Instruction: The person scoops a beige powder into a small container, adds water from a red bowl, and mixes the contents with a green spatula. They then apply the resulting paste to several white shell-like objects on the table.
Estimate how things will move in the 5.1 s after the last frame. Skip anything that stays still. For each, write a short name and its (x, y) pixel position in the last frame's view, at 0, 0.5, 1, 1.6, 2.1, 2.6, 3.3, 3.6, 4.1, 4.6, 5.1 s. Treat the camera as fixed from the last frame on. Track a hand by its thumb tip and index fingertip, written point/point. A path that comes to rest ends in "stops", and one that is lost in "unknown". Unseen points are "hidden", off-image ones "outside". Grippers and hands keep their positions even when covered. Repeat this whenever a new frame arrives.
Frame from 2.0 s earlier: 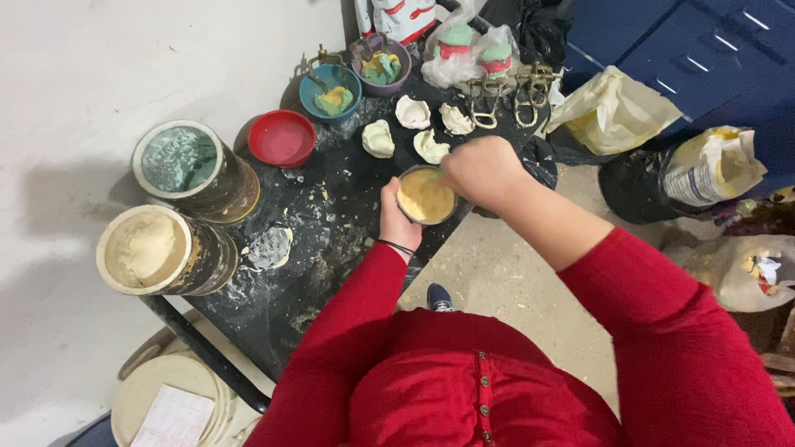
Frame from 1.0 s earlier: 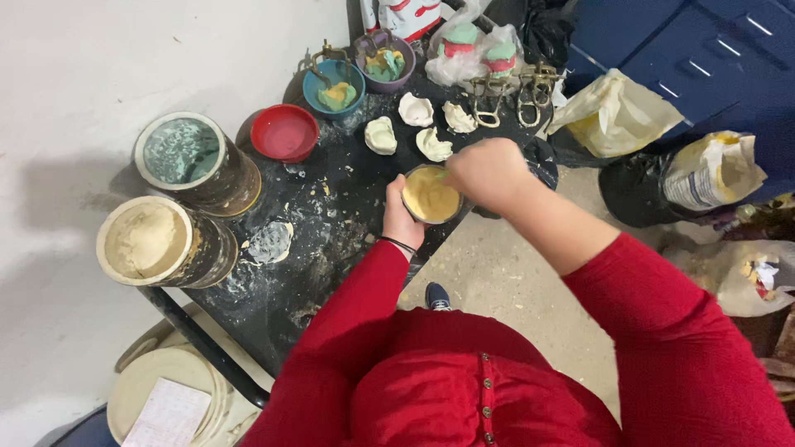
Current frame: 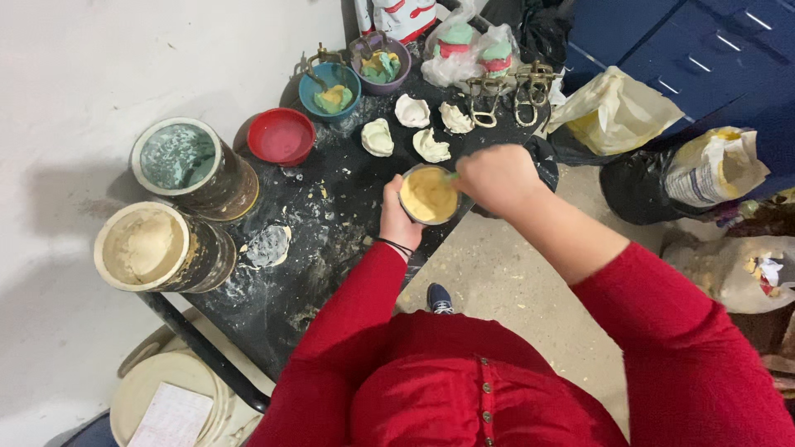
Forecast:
green spatula: (453, 179) (452, 183) hidden hidden hidden (445, 199) (462, 192) (487, 192) (491, 215) (480, 203) (487, 195)
left hand: (397, 176)/(415, 175) (402, 174)/(417, 175) (403, 170)/(417, 172) (404, 171)/(415, 174) (403, 170)/(415, 173) (402, 171)/(415, 172) (399, 164)/(420, 163) (389, 168)/(406, 167) (394, 175)/(401, 171) (399, 212)/(398, 191) (408, 221)/(398, 185)
right hand: (463, 182)/(474, 178) (467, 186)/(476, 186) (463, 187)/(476, 188) (450, 199)/(460, 202) (450, 200)/(462, 203) (459, 196)/(469, 202) (478, 193)/(468, 187) (515, 204)/(511, 187) (513, 218)/(512, 228) (487, 208)/(458, 216) (495, 200)/(467, 209)

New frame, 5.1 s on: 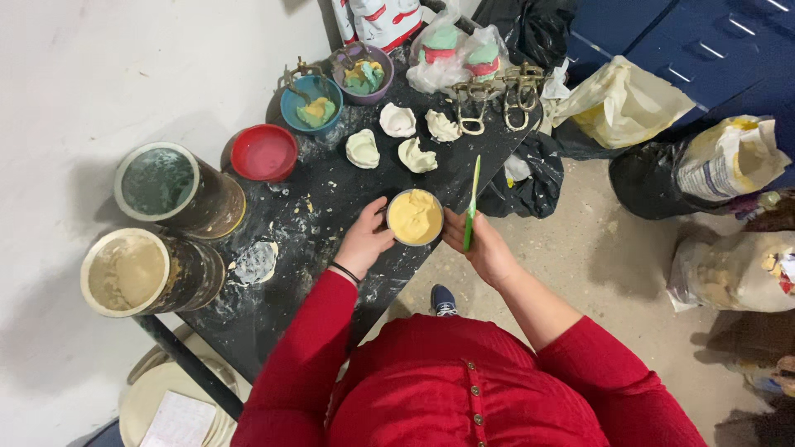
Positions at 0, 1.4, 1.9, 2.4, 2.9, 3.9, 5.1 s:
green spatula: (472, 207) (504, 157) (512, 161) (494, 180) (488, 180) (490, 210) (445, 238)
white shell-like dental impression: (442, 125) (446, 129) (452, 186) (437, 214) (432, 211) (433, 220) (386, 229)
left hand: (393, 235)/(384, 197) (446, 151)/(449, 88) (442, 206)/(438, 176) (428, 225)/(428, 215) (424, 232)/(421, 223) (423, 233)/(420, 233) (385, 245)/(386, 232)
right hand: (480, 213)/(453, 222) (483, 185)/(488, 182) (464, 201)/(491, 189) (456, 226)/(481, 213) (453, 225)/(473, 214) (444, 245)/(477, 229) (439, 241)/(441, 231)

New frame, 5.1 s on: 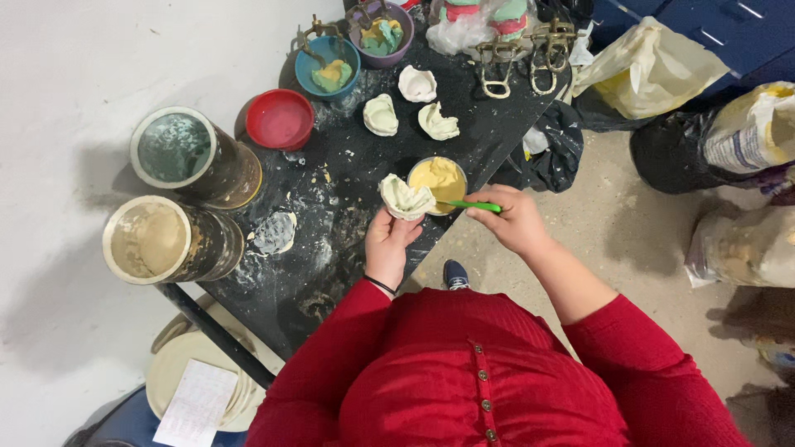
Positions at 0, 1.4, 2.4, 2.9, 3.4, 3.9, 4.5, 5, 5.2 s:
green spatula: (470, 205) (496, 205) (507, 194) (486, 184) (472, 188) stops
white shell-like dental impression: (406, 197) (442, 183) (426, 186) (419, 201) (426, 209) (430, 203) stops
left hand: (405, 214)/(406, 201) (434, 206)/(437, 208) (420, 207)/(423, 206) (411, 224)/(417, 224) (420, 226)/(425, 224) (419, 220)/(425, 218) stops
right hand: (464, 209)/(465, 198) (503, 217)/(506, 203) (524, 201)/(525, 188) (501, 188)/(502, 178) (477, 189)/(477, 181) stops

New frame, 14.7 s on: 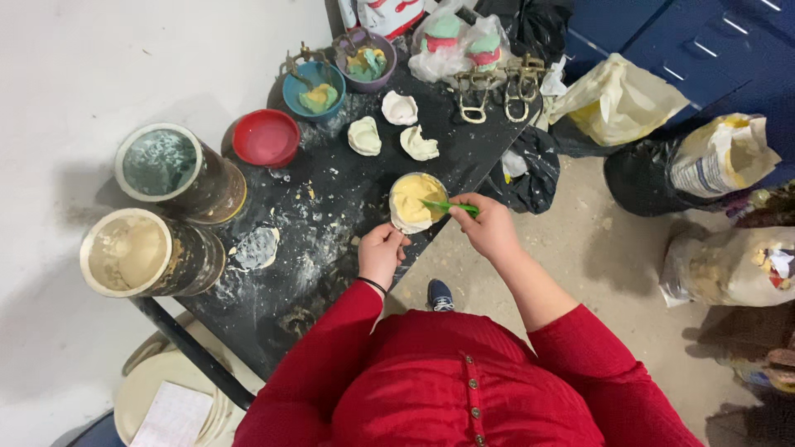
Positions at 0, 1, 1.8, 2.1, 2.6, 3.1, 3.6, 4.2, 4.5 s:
green spatula: (450, 206) (450, 206) (450, 203) (465, 194) (510, 181) (479, 210) (479, 202) (467, 194) (452, 204)
white shell-like dental impression: (411, 212) (411, 212) (412, 210) (413, 198) (413, 197) (419, 198) (425, 198) (407, 216) (410, 215)
left hand: (400, 233)/(404, 231) (400, 232)/(403, 228) (400, 229)/(405, 224) (397, 212)/(404, 208) (396, 213)/(404, 214) (405, 215)/(410, 214) (409, 217)/(414, 213) (397, 236)/(401, 231) (400, 235)/(403, 230)
right hand: (453, 209)/(453, 203) (451, 209)/(453, 203) (454, 207)/(454, 200) (474, 190)/(474, 184) (542, 170)/(535, 169) (492, 215)/(492, 202) (491, 197)/(489, 190) (477, 192)/(477, 185) (456, 207)/(456, 199)

